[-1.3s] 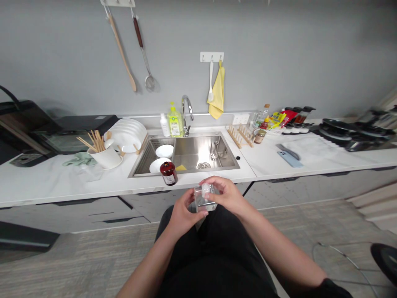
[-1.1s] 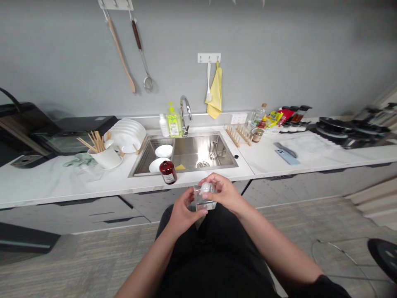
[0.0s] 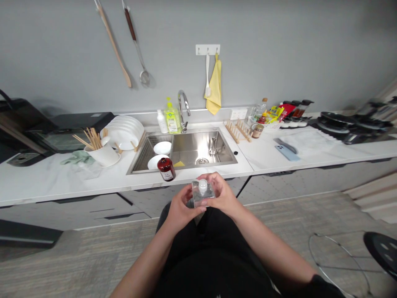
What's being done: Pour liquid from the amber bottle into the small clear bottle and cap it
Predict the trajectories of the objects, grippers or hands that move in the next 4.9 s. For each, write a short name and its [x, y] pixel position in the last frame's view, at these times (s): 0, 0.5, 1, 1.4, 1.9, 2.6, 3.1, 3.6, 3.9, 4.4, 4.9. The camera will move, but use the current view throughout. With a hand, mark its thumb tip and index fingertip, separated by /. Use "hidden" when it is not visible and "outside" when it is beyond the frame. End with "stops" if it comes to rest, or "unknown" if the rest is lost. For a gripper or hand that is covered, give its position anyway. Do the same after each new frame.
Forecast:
small clear square bottle: [202, 195] [202, 194] [203, 197] [205, 199] [202, 196] [199, 192] [202, 189] [237, 157] [254, 147] [247, 142] [250, 143]
white pump cap: [203, 185] [202, 185] [204, 187] [206, 190] [202, 187] [200, 186] [202, 180] [239, 152] [257, 144] [249, 138] [252, 138]
left hand: [207, 209]/[199, 186] [206, 208]/[198, 186] [207, 209]/[200, 186] [208, 212]/[200, 187] [205, 208]/[199, 187] [203, 202]/[196, 186] [206, 201]/[201, 182] [207, 181]/[206, 169] [205, 173]/[204, 165] [206, 175]/[204, 166] [206, 175]/[204, 163]
right hand: [200, 206]/[205, 184] [200, 204]/[206, 184] [203, 195]/[198, 187] [201, 197]/[198, 189] [206, 192]/[200, 180] [204, 186]/[206, 185] [204, 195]/[203, 172] [236, 159]/[242, 152] [249, 148]/[259, 146] [242, 144]/[252, 140] [244, 144]/[260, 140]

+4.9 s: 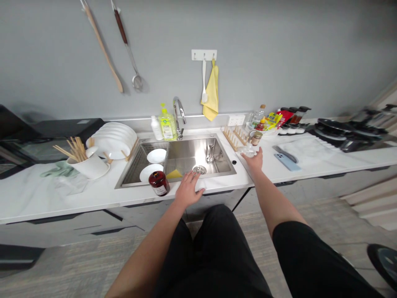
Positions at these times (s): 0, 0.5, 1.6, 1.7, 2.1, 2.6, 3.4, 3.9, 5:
small clear square bottle: [78, 185] [78, 185] [144, 209] [171, 215] [199, 218] [200, 221] [202, 221] [203, 225] [199, 223]
white pump cap: hidden hidden [135, 202] [163, 208] [199, 219] [202, 218] [202, 215] [202, 218] [197, 219]
left hand: [203, 188]/[201, 174] [155, 208]/[160, 209] [138, 217]/[125, 204] [164, 226]/[154, 205] [201, 234]/[191, 207] [202, 237]/[193, 209] [203, 239]/[193, 208] [204, 243]/[193, 209] [200, 243]/[189, 210]
right hand: [243, 153]/[259, 148] [210, 187]/[211, 187] [198, 195]/[199, 194] [188, 211]/[185, 200] [199, 225]/[189, 215] [195, 230]/[195, 217] [204, 231]/[199, 199] [206, 220]/[202, 189] [202, 230]/[195, 195]

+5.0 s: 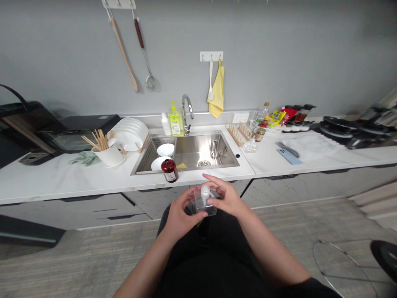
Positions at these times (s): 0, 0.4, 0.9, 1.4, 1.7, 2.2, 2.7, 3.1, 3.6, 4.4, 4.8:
small clear square bottle: [205, 203] [207, 202] [205, 201] [201, 198] [201, 199] [201, 200] [203, 201] [203, 201] [204, 197] [205, 193] [206, 194]
white pump cap: [205, 192] [207, 190] [216, 180] [213, 177] [212, 178] [210, 181] [213, 179] [213, 178] [238, 173] [248, 159] [247, 159]
left hand: [207, 213]/[197, 189] [207, 213]/[198, 188] [206, 209]/[198, 188] [202, 207]/[194, 187] [202, 208]/[194, 187] [203, 209]/[194, 187] [204, 209]/[196, 188] [205, 210]/[197, 188] [205, 204]/[197, 187] [206, 198]/[200, 184] [207, 199]/[202, 185]
right hand: [210, 200]/[204, 175] [207, 201]/[205, 176] [215, 186]/[217, 165] [214, 182]/[214, 171] [212, 182]/[211, 171] [209, 184]/[210, 174] [211, 184]/[218, 166] [212, 184]/[222, 162] [238, 174]/[242, 168] [244, 157]/[248, 157] [241, 158]/[245, 158]

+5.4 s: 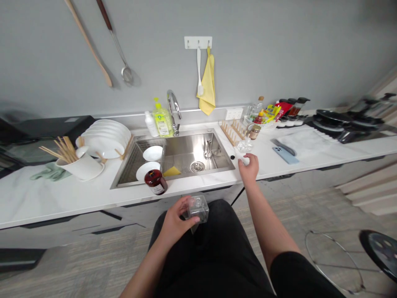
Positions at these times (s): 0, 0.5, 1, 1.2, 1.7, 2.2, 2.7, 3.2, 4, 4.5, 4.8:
small clear square bottle: [197, 209] [197, 202] [203, 197] [207, 191] [204, 176] [191, 145] [192, 146] stops
amber bottle with white label: [156, 181] [156, 181] [156, 181] [154, 180] [155, 167] [174, 141] [176, 145] stops
left hand: [198, 217]/[192, 197] [197, 210]/[191, 191] [153, 190]/[136, 180] [164, 186]/[146, 174] [164, 173]/[154, 164] [179, 148]/[174, 138] [180, 151]/[176, 140] [178, 153]/[178, 140] [177, 151]/[179, 140] stops
right hand: [239, 161]/[242, 159] [194, 216]/[194, 186] [198, 208]/[201, 186] [202, 204]/[206, 183] [202, 185]/[202, 165] [190, 150]/[190, 142] [190, 151]/[191, 142] [189, 153]/[190, 144] stops

